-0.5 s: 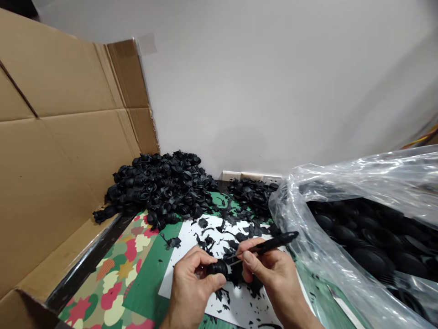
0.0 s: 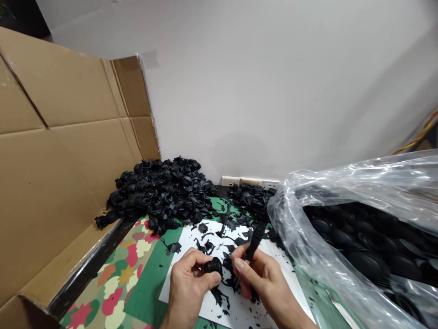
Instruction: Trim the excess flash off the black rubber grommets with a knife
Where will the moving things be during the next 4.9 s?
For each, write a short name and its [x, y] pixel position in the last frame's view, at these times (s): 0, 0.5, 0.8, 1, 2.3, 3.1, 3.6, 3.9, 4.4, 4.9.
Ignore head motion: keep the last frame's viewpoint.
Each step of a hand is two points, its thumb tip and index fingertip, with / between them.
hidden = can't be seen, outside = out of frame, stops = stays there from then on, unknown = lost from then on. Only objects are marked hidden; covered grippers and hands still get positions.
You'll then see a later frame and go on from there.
black-handled trimming knife: [250, 251] [246, 262] [247, 254] [247, 254] [247, 254] [267, 249] [263, 263] [260, 271] [274, 239] [271, 241]
black ribbed rubber grommet: [212, 269] [221, 260] [221, 262] [221, 263] [225, 268] [217, 270] stops
left hand: [220, 272]/[215, 265] [216, 241]/[221, 257] [229, 276]/[227, 249] [230, 274]/[227, 252] [226, 268]/[233, 258] [223, 267]/[226, 267] [222, 267]/[229, 268] [225, 265]/[228, 269] [223, 270]/[227, 268] [222, 269]/[225, 265]
right hand: [234, 255]/[233, 260] [226, 263]/[228, 271] [226, 261]/[231, 269] [227, 261]/[231, 273] [232, 248]/[235, 267] [246, 249]/[240, 245] [239, 260]/[237, 260] [234, 267]/[230, 269] [255, 235]/[250, 238] [256, 235]/[249, 242]

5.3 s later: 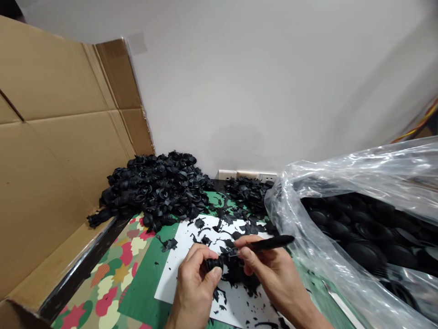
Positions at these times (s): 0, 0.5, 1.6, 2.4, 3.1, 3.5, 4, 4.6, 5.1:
black-handled trimming knife: [261, 245] [257, 256] [242, 252] [247, 249] [246, 250] [244, 250] [246, 253] [252, 257] [250, 294]
left hand: [216, 267]/[219, 261] [218, 265]/[222, 264] [217, 268]/[220, 262] [222, 270]/[221, 251] [219, 267]/[217, 253] [215, 267]/[214, 254] [213, 268]/[214, 257] [217, 275]/[217, 262] [224, 284]/[220, 267]
right hand: [238, 246]/[235, 245] [233, 259]/[230, 258] [223, 262]/[226, 274] [229, 258]/[233, 272] [227, 259]/[232, 272] [227, 260]/[230, 272] [226, 254]/[232, 269] [228, 260]/[227, 257] [228, 274]/[221, 277]

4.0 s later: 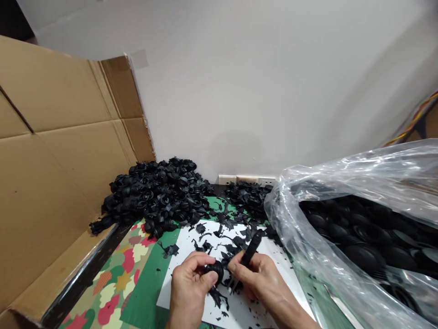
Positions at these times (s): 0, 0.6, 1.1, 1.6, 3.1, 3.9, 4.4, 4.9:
black-handled trimming knife: [247, 258] [253, 261] [252, 298] [258, 246] [245, 277] [356, 239] [237, 270] [255, 210]
heap of black rubber scraps: [238, 277] [238, 277] [238, 277] [238, 277] [238, 277] [238, 277] [234, 262] [244, 225]
left hand: [215, 273]/[216, 262] [219, 280]/[219, 267] [226, 289]/[222, 272] [219, 282]/[217, 268] [213, 260]/[228, 268] [164, 236]/[166, 237] [178, 248]/[186, 252] [229, 221]/[230, 222]
right hand: [227, 259]/[234, 274] [229, 264]/[228, 262] [230, 279]/[223, 282] [241, 246]/[239, 258] [225, 279]/[229, 271] [336, 236]/[333, 216] [253, 278]/[236, 254] [253, 212]/[251, 207]

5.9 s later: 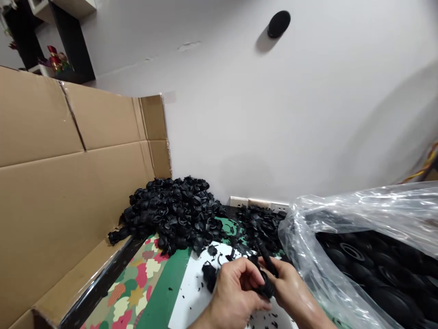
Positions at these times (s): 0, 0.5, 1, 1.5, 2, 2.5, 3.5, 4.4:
black-handled trimming knife: [268, 261] [275, 262] [262, 270] [268, 255] [280, 257] [279, 262] [283, 257] [304, 252]
black ribbed rubber grommet: [260, 281] [241, 270] [239, 267] [231, 266] [231, 265] [234, 266] [233, 268] [240, 282]
left hand: [276, 309]/[262, 288] [241, 263]/[234, 263] [256, 278]/[243, 274] [239, 262]/[229, 272] [238, 261]/[228, 273] [239, 263]/[231, 277] [241, 270]/[233, 275] [249, 288]/[241, 292]
right hand: [251, 261]/[253, 273] [256, 263]/[253, 264] [249, 265]/[248, 277] [250, 248]/[247, 254] [261, 249]/[256, 256] [250, 256]/[249, 258] [257, 254]/[257, 254] [274, 246]/[274, 249]

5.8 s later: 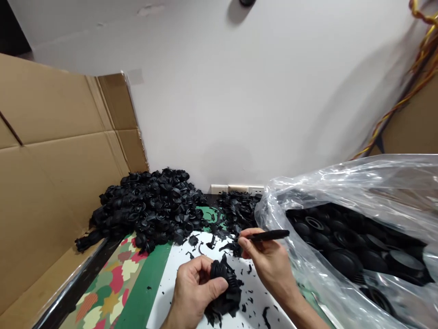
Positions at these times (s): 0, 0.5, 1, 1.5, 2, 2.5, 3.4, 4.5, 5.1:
black-handled trimming knife: [259, 237] [246, 247] [237, 244] [226, 262] [238, 252] [233, 248] [243, 248] [243, 245] [236, 251]
black ribbed rubber grommet: [218, 272] [206, 261] [206, 261] [202, 258] [194, 251] [203, 256] [178, 244] [189, 251] [190, 255]
left hand: [227, 277]/[216, 282] [204, 250]/[206, 249] [209, 254]/[204, 251] [203, 248]/[197, 245] [193, 242]/[191, 242] [205, 249]/[199, 246] [184, 237]/[178, 233] [179, 239]/[192, 241] [178, 241]/[193, 240]
right hand: [241, 235]/[242, 235] [225, 250]/[226, 252] [217, 253]/[219, 256] [210, 273]/[210, 290] [216, 254]/[217, 253] [213, 252]/[213, 256] [236, 248]/[231, 259] [231, 243]/[226, 254] [224, 251]/[221, 264]

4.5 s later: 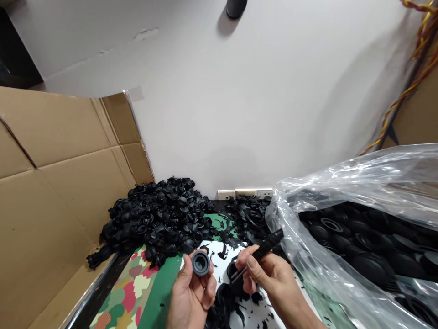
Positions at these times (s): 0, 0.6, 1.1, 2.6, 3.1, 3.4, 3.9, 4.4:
black-handled trimming knife: [257, 255] [250, 262] [248, 262] [220, 280] [236, 268] [251, 257] [239, 276] [254, 252]
black ribbed rubber grommet: [201, 263] [202, 267] [202, 267] [211, 272] [222, 276] [219, 269] [222, 273] [221, 268]
left hand: [190, 251]/[204, 253] [189, 253]/[204, 251] [190, 255]/[203, 254] [212, 272]/[214, 275] [227, 276]/[229, 262] [219, 267]/[223, 252] [227, 278]/[225, 251] [226, 275]/[218, 253]
right hand: [243, 254]/[240, 265] [237, 262]/[236, 276] [234, 265]/[234, 279] [226, 287]/[218, 297] [243, 275]/[243, 279] [241, 263]/[243, 276] [240, 284]/[233, 294] [248, 257]/[251, 264]

